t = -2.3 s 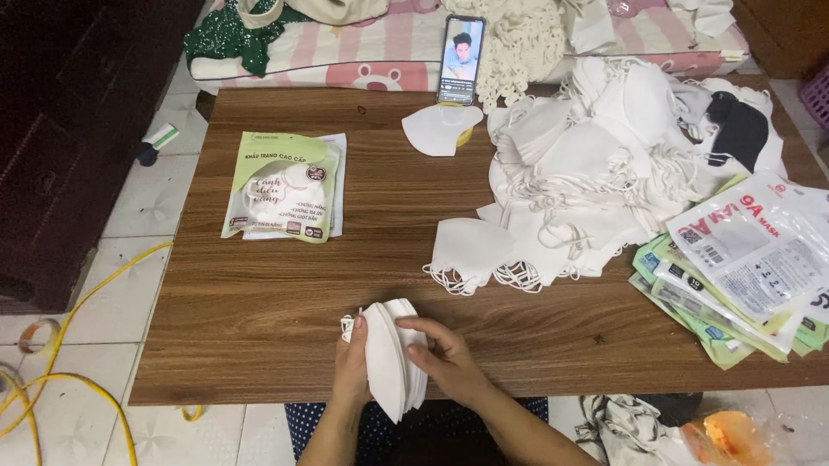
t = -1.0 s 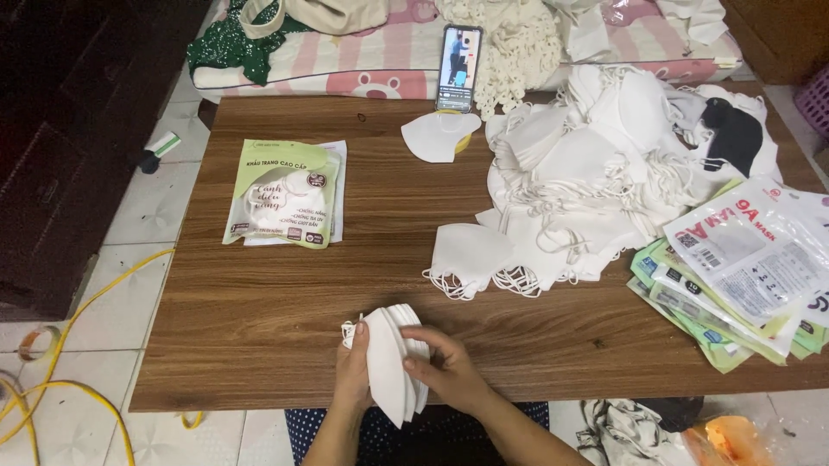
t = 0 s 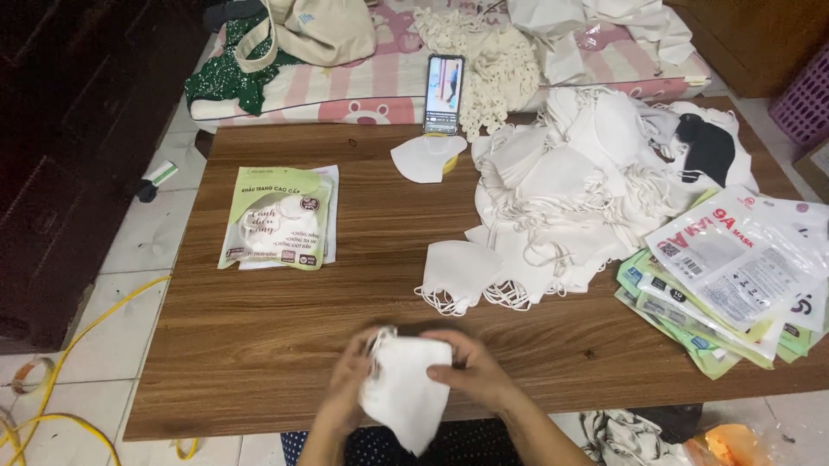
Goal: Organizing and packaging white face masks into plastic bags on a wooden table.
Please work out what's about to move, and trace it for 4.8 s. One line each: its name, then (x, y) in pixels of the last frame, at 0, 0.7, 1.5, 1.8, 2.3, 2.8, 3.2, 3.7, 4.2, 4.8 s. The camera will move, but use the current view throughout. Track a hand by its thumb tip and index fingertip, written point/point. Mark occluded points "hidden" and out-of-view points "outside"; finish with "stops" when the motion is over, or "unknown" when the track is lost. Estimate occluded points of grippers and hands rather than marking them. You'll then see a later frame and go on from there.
stack of white masks: (407, 386) (401, 356) (369, 334) (379, 335) (381, 339) (381, 341) (382, 339) (302, 343) (322, 366) (445, 337)
white 9A mask bag: (734, 256) (734, 256) (734, 256) (755, 252) (739, 240) (731, 232) (702, 237) (414, 300) (330, 313) (328, 327)
light green mask bag: hidden hidden hidden hidden hidden (713, 224) (661, 240) (667, 248) stops
left hand: (375, 351)/(379, 328) (387, 391)/(392, 358) (389, 354)/(372, 340) (396, 358)/(385, 348) (398, 359)/(391, 352) (399, 364)/(396, 354) (400, 363)/(392, 353) (332, 357)/(323, 358) (337, 397)/(328, 385) (396, 362)/(375, 329)
right hand: (426, 376)/(419, 335) (429, 370)/(420, 326) (593, 272)/(592, 265) (667, 283)/(699, 246) (695, 269)/(700, 268) (712, 244)/(711, 227) (703, 234)/(705, 230) (427, 293)/(424, 281) (382, 326)/(350, 323) (462, 345)/(453, 317)

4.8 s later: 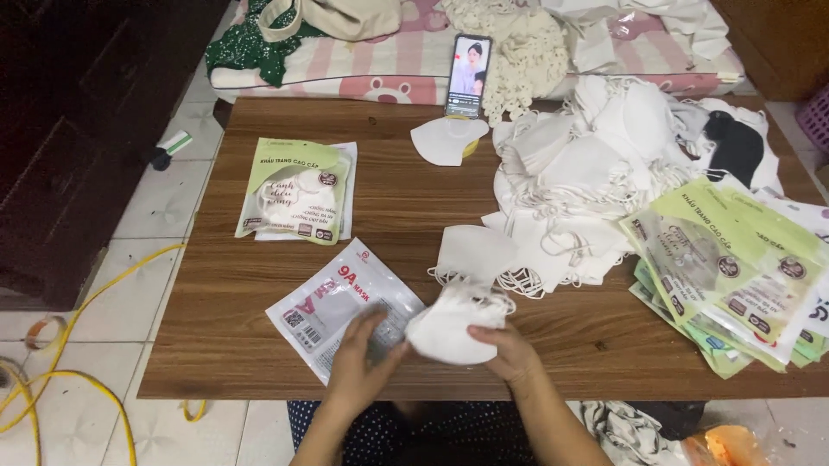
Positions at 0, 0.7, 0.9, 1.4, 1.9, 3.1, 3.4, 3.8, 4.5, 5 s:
stack of white masks: (456, 325) (457, 313) (457, 313) (454, 313) (379, 327) (369, 359) (359, 353) (372, 370) (362, 331) (378, 205)
white 9A mask bag: (343, 308) (291, 336) (290, 337) (288, 345) (311, 353) (294, 370) (330, 364) (385, 380) (376, 324) (387, 199)
left hand: (409, 346)/(388, 313) (359, 344)/(323, 321) (363, 348)/(337, 317) (339, 346)/(329, 325) (353, 359)/(352, 347) (353, 353)/(348, 331) (404, 374)/(408, 335) (427, 398)/(428, 365) (319, 320)/(334, 331) (361, 325)/(347, 308)
right hand: (473, 334)/(464, 306) (472, 324)/(463, 302) (471, 324)/(462, 303) (465, 323)/(463, 308) (394, 338)/(387, 321) (381, 385)/(370, 379) (386, 380)/(380, 372) (392, 364)/(385, 351) (428, 334)/(435, 288) (405, 217)/(414, 206)

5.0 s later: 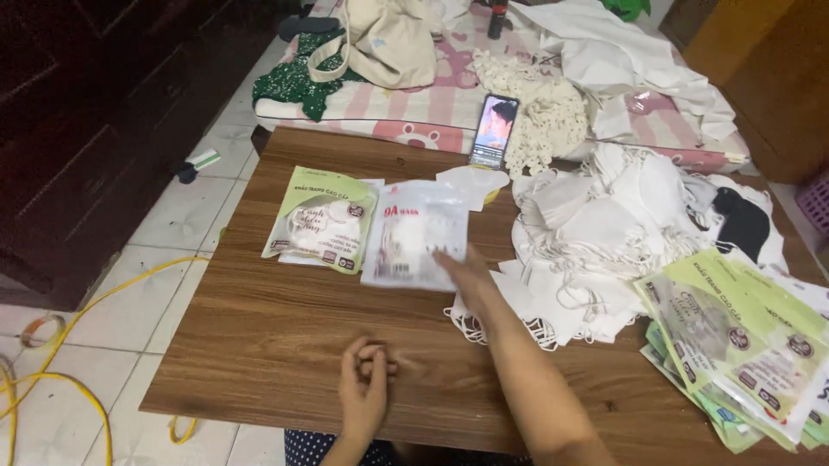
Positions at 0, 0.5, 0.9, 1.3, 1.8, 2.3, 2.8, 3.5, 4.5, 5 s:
bunch of white folded masks: (494, 298) (494, 298) (494, 298) (494, 298) (474, 322) (474, 326) (444, 395) stops
white folded mask: hidden hidden hidden hidden hidden hidden (491, 319) (472, 324) (445, 392) (443, 390)
left hand: (382, 358)/(369, 340) (434, 411)/(436, 398) (438, 401)/(438, 392) (427, 365)/(426, 358) (417, 364)/(417, 359) (419, 365)/(418, 360) (420, 371)/(427, 367) (414, 368)/(422, 362) (407, 365)/(418, 359) (410, 367)/(423, 370)
right hand: (436, 256)/(443, 246) (440, 375)/(380, 341) (420, 380)/(409, 351) (469, 327)/(471, 299) (471, 328)/(484, 281) (473, 334)/(485, 293) (457, 371)/(454, 360) (469, 339)/(486, 298) (455, 371)/(454, 371) (449, 369)/(450, 367)

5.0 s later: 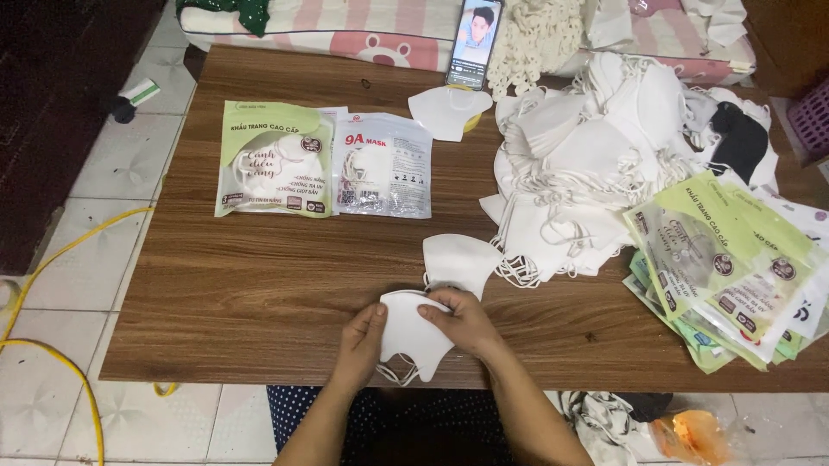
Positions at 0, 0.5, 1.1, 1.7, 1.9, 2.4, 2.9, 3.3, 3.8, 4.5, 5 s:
white folded mask: (460, 261) (448, 263) (449, 264) (419, 327) (417, 327) hidden hidden hidden hidden hidden hidden
white folded mask: hidden hidden hidden (458, 258) (458, 258) (447, 260) (445, 263) (450, 265) (471, 254) (417, 329) (420, 329)
right hand: (422, 312)/(423, 310) (454, 258)/(462, 241) (467, 248)/(469, 239) (434, 302)/(435, 299) (430, 304)/(430, 302) (450, 262)/(454, 249) (444, 265)/(462, 228) (456, 266)/(460, 252) (482, 249)/(490, 249) (421, 315)/(426, 307) (437, 283)/(439, 285)

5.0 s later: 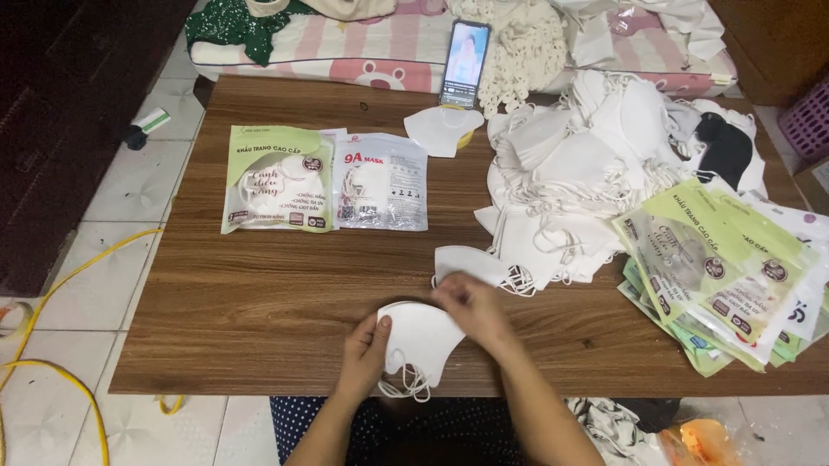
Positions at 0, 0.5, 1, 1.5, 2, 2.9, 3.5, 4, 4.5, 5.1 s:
white folded mask: (468, 267) (455, 274) (467, 270) (418, 339) (416, 341) (416, 341) hidden hidden hidden hidden
small stack of white masks: (530, 252) (530, 252) (530, 252) (530, 252) (530, 252) (530, 252) (522, 240) (524, 235) (459, 266) (458, 270)
right hand: (436, 295)/(437, 297) (459, 274)/(471, 242) (472, 270)/(477, 253) (419, 335)/(423, 316) (416, 334)/(420, 324) (418, 320)/(424, 306) (497, 261)/(514, 244) (518, 255)/(523, 230) (456, 275)/(454, 257) (461, 283)/(478, 246)

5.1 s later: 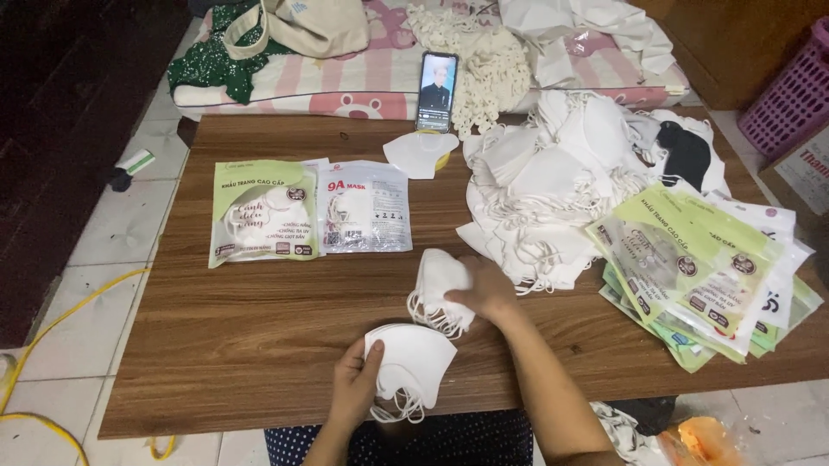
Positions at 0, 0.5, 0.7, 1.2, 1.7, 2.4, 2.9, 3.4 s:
small stack of white masks: (442, 287) (468, 264) (467, 265) (461, 274) (461, 274) (453, 279) (453, 279) (461, 266)
white folded mask: hidden hidden (470, 260) (437, 329) (409, 358) (414, 359) (413, 356) hidden
white folded mask: hidden hidden hidden hidden hidden (456, 277) (455, 277) (444, 316)
right hand: (447, 300)/(461, 263) (482, 269)/(494, 239) (479, 272)/(486, 251) (450, 315)/(445, 290) (420, 342)/(421, 338) (463, 288)/(483, 261) (466, 289)/(482, 264) (455, 318)/(456, 290)

